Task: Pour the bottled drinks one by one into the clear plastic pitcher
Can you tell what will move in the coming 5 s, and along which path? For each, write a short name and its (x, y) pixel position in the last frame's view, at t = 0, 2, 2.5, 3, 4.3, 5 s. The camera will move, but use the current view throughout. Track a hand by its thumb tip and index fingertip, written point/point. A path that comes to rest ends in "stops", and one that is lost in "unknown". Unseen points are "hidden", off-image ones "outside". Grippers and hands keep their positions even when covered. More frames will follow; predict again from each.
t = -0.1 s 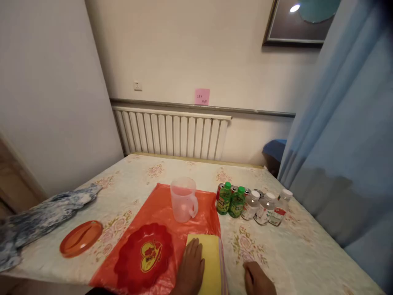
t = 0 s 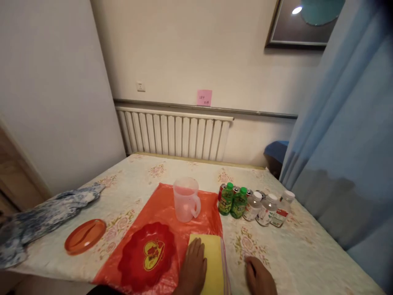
clear plastic pitcher: (186, 200) (166, 202) (166, 203) (169, 203) (179, 210) (179, 210)
right hand: (248, 261)/(244, 261) (174, 208)/(175, 214) (174, 209)/(175, 215) (178, 209)/(179, 216) (192, 223)/(192, 221) (232, 278)/(229, 283)

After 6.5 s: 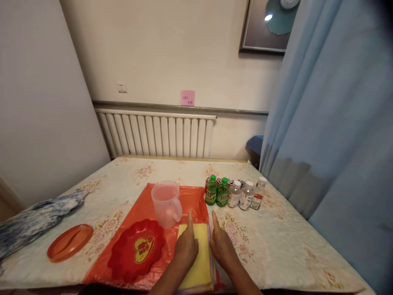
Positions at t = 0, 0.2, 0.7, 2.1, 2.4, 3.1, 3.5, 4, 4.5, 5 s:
green tea bottle: (211, 190) (211, 190) (211, 190) (209, 194) (209, 192) (191, 230) (160, 218) (126, 202) (126, 192) (130, 182)
green bottle cap: (213, 177) (213, 177) (213, 177) hidden (212, 178) (194, 209) (197, 218) hidden hidden hidden
right hand: (216, 239)/(212, 213) (216, 238)/(213, 213) (215, 238)/(212, 213) (206, 182)/(209, 181) (210, 181)/(208, 179) (191, 208)/(185, 210) (195, 220)/(191, 220) (186, 249)/(186, 252) (187, 251)/(186, 256) (188, 249)/(187, 256)

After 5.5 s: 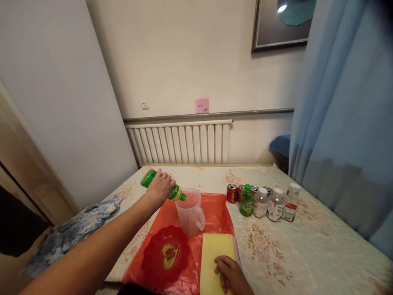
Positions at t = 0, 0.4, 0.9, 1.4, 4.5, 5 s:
green tea bottle: (163, 186) (162, 188) (162, 206) (161, 239) (169, 184) (169, 184)
green bottle cap: hidden hidden hidden (205, 241) (168, 173) (168, 173)
left hand: (168, 189)/(172, 185) (166, 193)/(172, 187) (156, 214)/(164, 202) (171, 240)/(172, 223) (162, 203)/(156, 199) unknown
right hand: (216, 259)/(215, 265) (216, 260)/(215, 264) (217, 262)/(217, 260) (200, 247)/(198, 239) unknown

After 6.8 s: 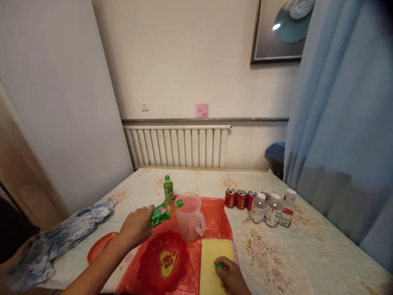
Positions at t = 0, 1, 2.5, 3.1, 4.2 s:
green tea bottle: (159, 216) (158, 197) (161, 214) (187, 270) (190, 278)
green bottle cap: (220, 266) (221, 266) (223, 264) (205, 236) (207, 246)
left hand: (147, 226)/(154, 215) (157, 196)/(162, 194) (154, 226)/(160, 212) outside/(187, 263) outside/(193, 270)
right hand: (216, 266)/(215, 265) (218, 268)/(216, 266) (221, 266)/(218, 260) (208, 241)/(201, 233) (208, 252)/(198, 247)

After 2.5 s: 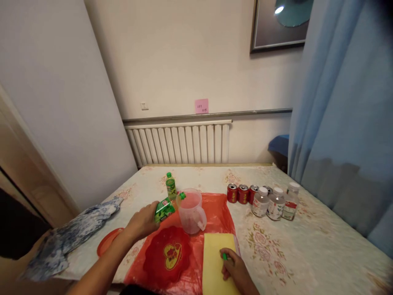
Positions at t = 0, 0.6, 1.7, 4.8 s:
green tea bottle: (162, 211) (187, 263) (189, 270) (180, 184)
green bottle cap: (225, 256) (207, 230) (210, 240) (179, 175)
left hand: (155, 221)/(160, 208) (180, 294)/(188, 256) outside/(193, 262) unknown
right hand: (222, 259)/(220, 253) (207, 235)/(201, 228) (207, 245)/(198, 242) (223, 233)/(223, 234)

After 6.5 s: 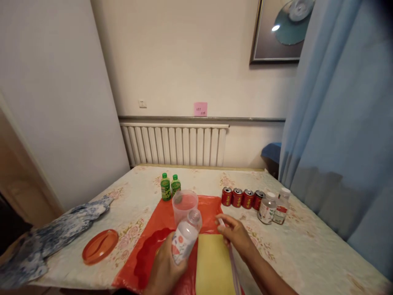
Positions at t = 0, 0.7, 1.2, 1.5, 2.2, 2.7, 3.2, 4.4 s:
clear bottle with white and pink label: (185, 238) (160, 205) (161, 199) (164, 195) (166, 193) (162, 198) (167, 220) (188, 258)
white bottle cap: (220, 222) (217, 261) (217, 260) (217, 260) (218, 260) (219, 261) (221, 254) (199, 236)
left hand: (181, 256)/(178, 234) (148, 211)/(153, 203) (149, 196)/(157, 193) (156, 192)/(161, 190) (162, 189)/(166, 187) (151, 196)/(159, 192) (161, 234)/(165, 218) (183, 279)/(186, 245)
right hand: (217, 227)/(214, 220) (213, 262)/(210, 257) (214, 261)/(211, 256) (214, 260)/(211, 255) (214, 260)/(212, 255) (215, 261)/(213, 255) (219, 254)/(217, 246) (206, 246)/(197, 221)

